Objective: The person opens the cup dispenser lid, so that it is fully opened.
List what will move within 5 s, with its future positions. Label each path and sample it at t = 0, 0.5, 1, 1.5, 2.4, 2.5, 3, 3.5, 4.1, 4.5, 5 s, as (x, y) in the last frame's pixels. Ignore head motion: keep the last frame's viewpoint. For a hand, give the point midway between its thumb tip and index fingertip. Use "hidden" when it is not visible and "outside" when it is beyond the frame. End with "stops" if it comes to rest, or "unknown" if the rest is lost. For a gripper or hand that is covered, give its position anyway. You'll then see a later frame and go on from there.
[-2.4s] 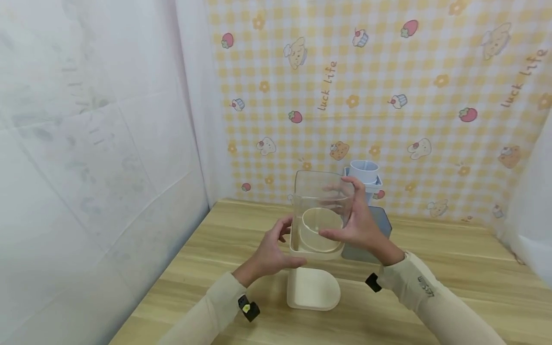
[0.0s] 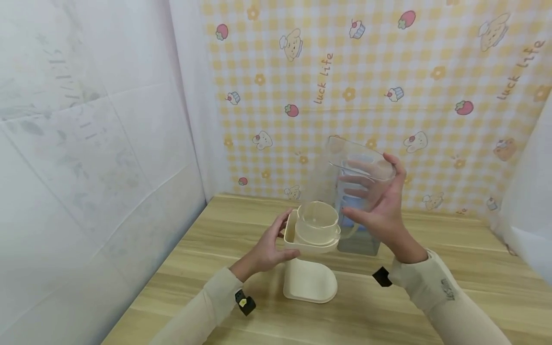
clear plastic dispenser lid: (351, 187) (369, 197) (375, 207) (369, 218) (363, 234) (360, 236) (347, 250) (334, 257) (324, 256) (320, 256) (317, 256)
cream cup dispenser stand: (310, 250) (308, 250) (304, 250) (303, 248) (303, 243) (302, 243) (300, 238) (299, 235) (300, 229) (301, 223) (301, 214)
left hand: (293, 229) (290, 228) (288, 227) (286, 224) (277, 221) (277, 221) (278, 215) (287, 215) (288, 211) (289, 206) (288, 199)
right hand: (362, 180) (384, 191) (389, 203) (387, 214) (377, 230) (375, 232) (358, 244) (344, 251) (332, 251) (328, 250) (325, 249)

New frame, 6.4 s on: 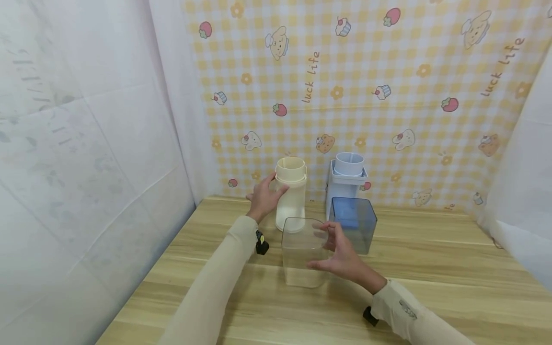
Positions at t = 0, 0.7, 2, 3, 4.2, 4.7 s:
clear plastic dispenser lid: (305, 251) (305, 242) (300, 229) (297, 221) stops
right hand: (312, 247) (312, 234) (306, 224) (301, 216) (301, 210) (310, 206)

